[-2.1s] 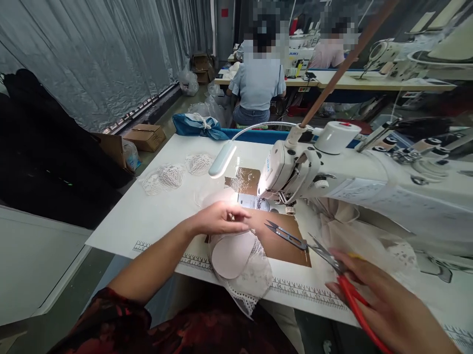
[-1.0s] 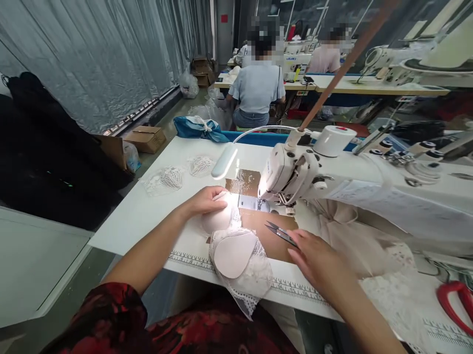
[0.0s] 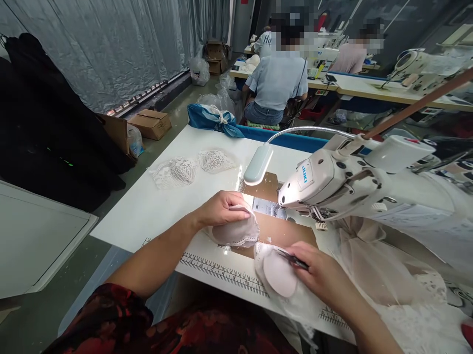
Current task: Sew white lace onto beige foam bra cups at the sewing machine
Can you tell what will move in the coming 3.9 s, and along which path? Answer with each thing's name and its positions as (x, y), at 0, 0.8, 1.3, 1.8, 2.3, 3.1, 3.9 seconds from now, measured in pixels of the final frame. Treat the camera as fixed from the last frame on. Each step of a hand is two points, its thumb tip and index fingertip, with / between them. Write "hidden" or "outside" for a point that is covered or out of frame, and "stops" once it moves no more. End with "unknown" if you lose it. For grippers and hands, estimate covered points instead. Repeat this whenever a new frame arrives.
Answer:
black thread snips: (296, 262) (289, 247) (278, 238) (277, 236) (274, 235) (278, 237) (276, 230)
lace-covered foam bra cup: (236, 226) (250, 237) (245, 233) (243, 247) (242, 250) (244, 251) (244, 246)
lace-covered foam bra cup: (280, 273) (286, 280) (290, 281) stops
left hand: (250, 216)/(252, 216) (239, 228)/(242, 237) (243, 216)/(248, 210) (261, 243)/(265, 223) (266, 237)/(265, 239) (267, 240)/(261, 244) (244, 225)/(246, 226)
right hand: (294, 261)/(283, 262) (279, 240)/(276, 242) (265, 237)/(263, 232) (265, 235)/(265, 240) (277, 232)/(265, 225) (269, 232)/(264, 233) (268, 230)/(262, 226)

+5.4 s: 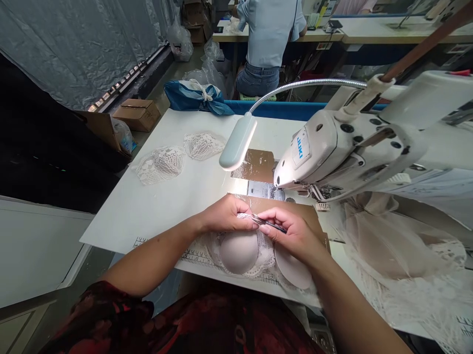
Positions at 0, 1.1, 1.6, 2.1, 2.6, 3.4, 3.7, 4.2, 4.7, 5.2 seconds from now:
black thread snips: (271, 224) (295, 219) (282, 215) (279, 219) (276, 215) (276, 219) (277, 219) (272, 221) (280, 214) (273, 219)
lace-covered foam bra cup: (239, 248) (259, 223) (258, 213) (255, 208) (257, 206) (252, 202) (252, 195) (252, 192) (252, 187) (253, 186)
left hand: (259, 227)/(247, 227) (257, 201)/(260, 192) (260, 213)/(271, 202) (258, 210)/(270, 197) (256, 208)/(273, 197) (266, 213)/(273, 200) (263, 205)/(271, 195) (263, 203)/(270, 193) (263, 212)/(268, 202) (264, 214)/(270, 210)
right hand: (260, 225)/(255, 221) (291, 220)/(292, 228) (287, 217)/(273, 202) (288, 219)/(273, 210) (290, 215)/(277, 202) (287, 221)/(272, 205) (286, 221)/(271, 204) (285, 222)/(269, 207) (287, 214)/(274, 201) (284, 218)/(270, 207)

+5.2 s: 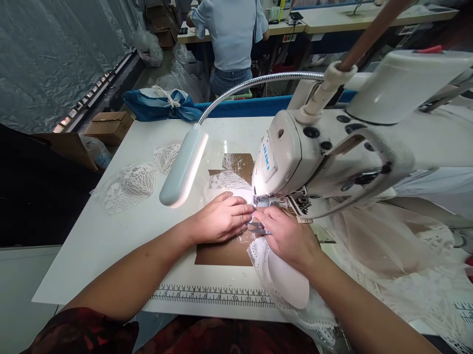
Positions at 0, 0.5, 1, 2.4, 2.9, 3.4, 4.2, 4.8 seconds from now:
black thread snips: (259, 229) (263, 224) (264, 234) (316, 251) (303, 258) (209, 224) (208, 227) (442, 276)
lace-covered foam bra cup: (233, 196) (234, 196) (236, 197) (221, 201) (191, 227) (168, 228) (120, 189) (122, 188)
lace-covered foam bra cup: (285, 278) (285, 278) (285, 278) (283, 267) (262, 268) (217, 244) (174, 154) (174, 154)
left hand: (247, 228)/(254, 221) (248, 226)/(256, 216) (246, 227)/(252, 223) (212, 202)/(213, 196) (171, 236)/(173, 232) (138, 223)/(146, 224) (145, 212)/(148, 189) (391, 265)/(350, 218)
right hand: (270, 227)/(255, 215) (274, 223)/(257, 207) (272, 231)/(255, 214) (300, 249)/(308, 256) (280, 256)/(277, 249) (206, 224)/(214, 235) (221, 225)/(209, 228) (414, 267)/(412, 242)

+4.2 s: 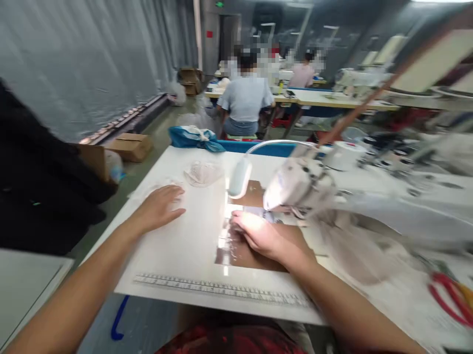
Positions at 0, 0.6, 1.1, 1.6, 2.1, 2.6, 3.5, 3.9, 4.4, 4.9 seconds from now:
black thread snips: (237, 226) (407, 283) (425, 311) (432, 314) outside outside (330, 270) stops
beige cup with loose white lace: hidden (367, 254) (381, 265) (337, 326) (236, 334) (238, 338) (231, 247) (248, 283) (258, 292) (282, 279)
beige cup with loose white lace: hidden hidden hidden hidden hidden outside (160, 247) stops
left hand: (186, 212)/(187, 195) (367, 265)/(339, 235) (389, 257)/(361, 249) (349, 291)/(332, 288) (253, 334)/(248, 317) (258, 349)/(249, 337) (230, 242)/(229, 248) (198, 274)/(196, 249) (197, 265)/(199, 236) (249, 277)/(249, 287)
right hand: (243, 229)/(233, 231) (389, 277)/(386, 260) (398, 299)/(386, 290) (438, 312)/(390, 279) (309, 351)/(281, 321) (263, 348)/(266, 347) (285, 272)/(275, 250) (267, 271)/(260, 262) (277, 281)/(277, 283) unknown

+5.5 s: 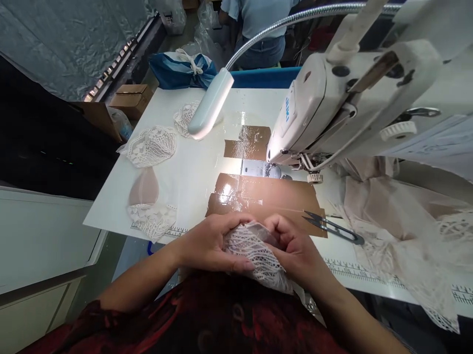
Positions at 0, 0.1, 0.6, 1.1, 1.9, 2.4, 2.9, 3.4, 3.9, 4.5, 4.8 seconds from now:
beige cup with loose white lace: (256, 254) (258, 248) (248, 236) (241, 233) (240, 243) (251, 243) (264, 226) (264, 216) (264, 211) (238, 241) (241, 241)
left hand: (253, 266)/(261, 224) (252, 251)/(257, 222) (241, 228)/(245, 231) (235, 239)/(246, 201) (245, 231)/(246, 234) (222, 216)/(250, 224) (232, 229)/(241, 228) (244, 233)/(252, 220) (225, 220)/(224, 187) (245, 224)/(242, 229) (249, 223)/(244, 227)
right hand: (253, 246)/(265, 240) (260, 232)/(270, 231) (256, 232)/(260, 244) (254, 226)/(254, 236) (250, 229)/(254, 238) (276, 214)/(274, 217) (295, 210)/(289, 204) (293, 200)/(293, 195) (288, 202)/(287, 197) (248, 234)/(248, 226) (252, 222)/(257, 231)

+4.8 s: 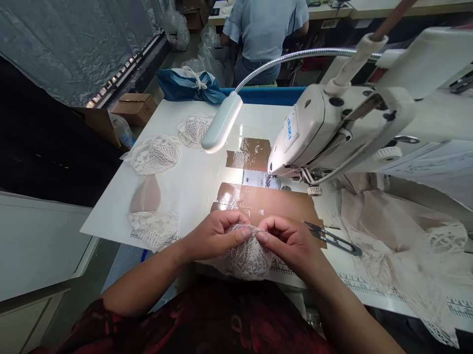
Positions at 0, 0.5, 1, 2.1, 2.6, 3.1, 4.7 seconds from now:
beige cup with loose white lace: (245, 252) (250, 247) (236, 174) (246, 193) (246, 187) (246, 179) (296, 242)
left hand: (254, 233)/(249, 237) (265, 227)/(255, 232) (246, 185)/(242, 193) (268, 190)/(269, 191) (263, 190)/(271, 188) (257, 183)/(263, 175) (210, 253)/(215, 210)
right hand: (256, 232)/(261, 242) (260, 228)/(264, 237) (298, 209)/(289, 209) (287, 203)/(269, 194) (286, 201)/(270, 189) (284, 202)/(269, 190) (261, 272)/(258, 262)

